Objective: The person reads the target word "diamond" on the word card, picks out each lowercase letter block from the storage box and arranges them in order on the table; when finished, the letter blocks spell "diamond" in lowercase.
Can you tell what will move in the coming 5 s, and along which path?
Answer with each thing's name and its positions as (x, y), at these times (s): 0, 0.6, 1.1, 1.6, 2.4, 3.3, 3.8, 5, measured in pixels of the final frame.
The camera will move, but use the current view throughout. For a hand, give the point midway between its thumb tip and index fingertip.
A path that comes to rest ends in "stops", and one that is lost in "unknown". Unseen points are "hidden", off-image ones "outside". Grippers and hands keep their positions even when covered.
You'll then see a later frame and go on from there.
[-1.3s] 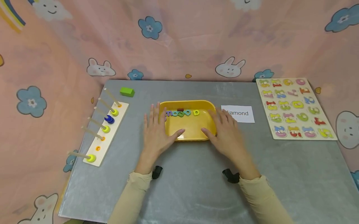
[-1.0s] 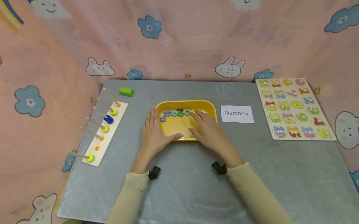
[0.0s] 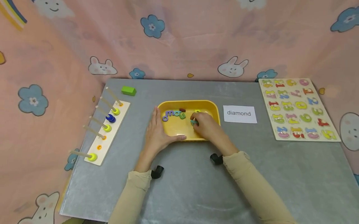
teal letter d: (194, 123) (228, 120) (226, 131) stops
dark red letter i: (182, 110) (182, 110) (182, 110) (182, 110) (182, 109) (194, 118) (222, 120) (231, 132)
right hand: (197, 122) (230, 120) (231, 129) (230, 129) (186, 119) (196, 118) (223, 120) (234, 130)

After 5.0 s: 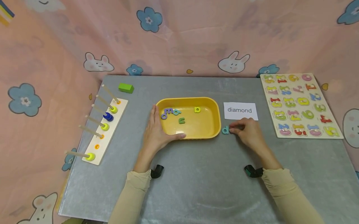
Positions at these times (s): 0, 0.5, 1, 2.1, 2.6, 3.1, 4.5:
yellow letter a: (197, 110) (197, 110) (197, 110) (198, 118) (196, 114) (218, 117) (237, 132)
right hand: (234, 128) (235, 117) (198, 116) (201, 118) (199, 114) (221, 116) (241, 127)

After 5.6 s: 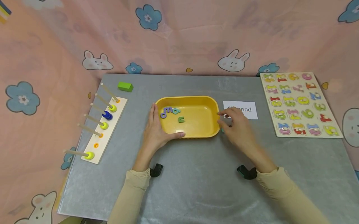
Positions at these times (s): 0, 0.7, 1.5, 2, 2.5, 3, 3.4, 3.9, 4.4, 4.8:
purple letter m: (168, 110) (168, 110) (179, 118) (220, 124) (247, 129) stops
right hand: (222, 118) (175, 118) (182, 118) (223, 123) (249, 129) (248, 130) (238, 126) (203, 123) (177, 124) (173, 123)

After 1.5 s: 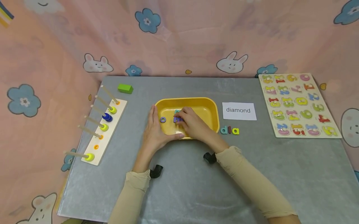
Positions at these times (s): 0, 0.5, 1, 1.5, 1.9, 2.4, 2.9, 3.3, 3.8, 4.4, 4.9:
purple letter m: (178, 119) (219, 124) (246, 130) stops
purple letter o: (163, 120) (163, 120) (163, 120) (163, 120) (163, 120) (163, 120) (163, 120) (163, 121) (174, 124) (182, 116) (222, 125)
right hand: (181, 120) (221, 124) (248, 130) (247, 131) (237, 127) (202, 124) (176, 125) (172, 125) (178, 125) (186, 116) (224, 124)

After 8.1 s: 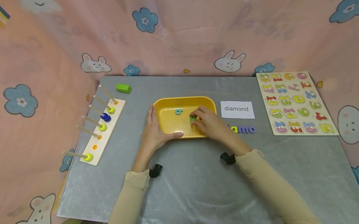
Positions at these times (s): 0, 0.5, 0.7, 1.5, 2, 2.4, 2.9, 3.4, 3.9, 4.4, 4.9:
green letter n: (193, 119) (236, 119) (250, 123) (259, 129) stops
teal letter d: (178, 112) (178, 112) (178, 112) (178, 112) (178, 112) (178, 112) (178, 112) (178, 112) (183, 119) (191, 118) (221, 116)
right hand: (196, 121) (236, 121) (252, 124) (260, 130) (257, 131) (255, 129) (213, 117) (181, 118) (186, 120) (193, 120) (222, 118)

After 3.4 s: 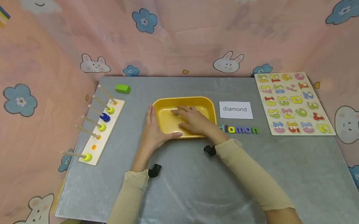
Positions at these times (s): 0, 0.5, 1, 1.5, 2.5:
teal letter d: (177, 113) (182, 119) (190, 118) (220, 116) (265, 123)
right hand: (180, 118) (185, 120) (191, 120) (221, 118) (266, 121)

